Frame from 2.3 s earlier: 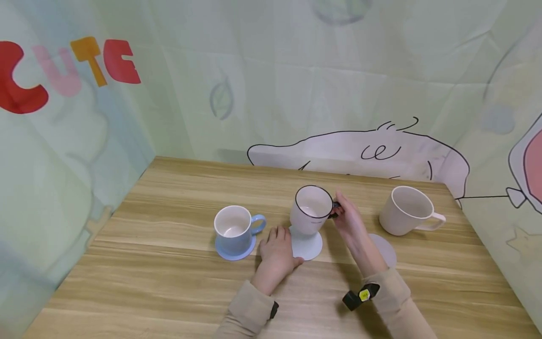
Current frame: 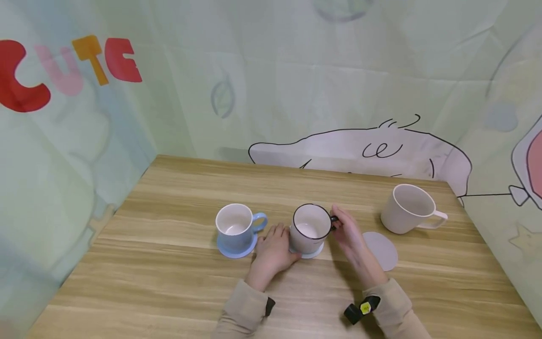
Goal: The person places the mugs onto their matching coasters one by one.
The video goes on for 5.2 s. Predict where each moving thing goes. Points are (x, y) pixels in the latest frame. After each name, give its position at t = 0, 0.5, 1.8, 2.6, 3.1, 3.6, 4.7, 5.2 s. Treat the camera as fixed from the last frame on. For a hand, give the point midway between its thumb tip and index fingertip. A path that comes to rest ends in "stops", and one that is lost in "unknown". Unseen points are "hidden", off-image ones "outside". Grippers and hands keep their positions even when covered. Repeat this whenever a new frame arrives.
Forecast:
left hand: (284, 240) (283, 239) (284, 239) (285, 235) (286, 229) (291, 225) (298, 221) (307, 221)
right hand: (325, 213) (326, 214) (320, 212) (328, 209) (336, 207) (345, 206) (363, 203) (373, 203)

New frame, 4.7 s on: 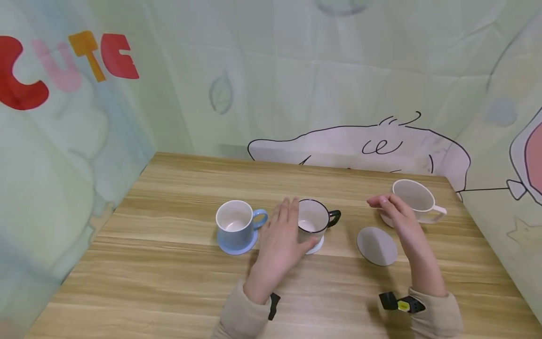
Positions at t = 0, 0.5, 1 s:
left hand: (297, 217) (306, 217) (317, 219)
right hand: (362, 199) (372, 199) (386, 197)

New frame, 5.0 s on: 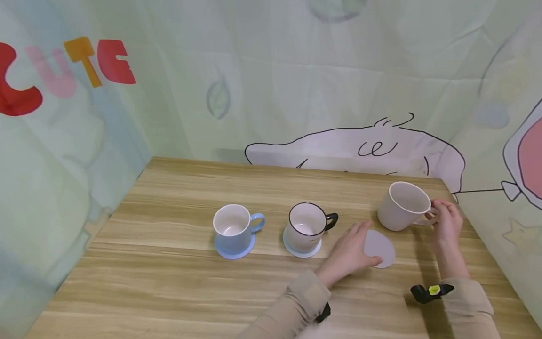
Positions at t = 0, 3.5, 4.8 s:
left hand: (363, 238) (355, 247) (355, 248)

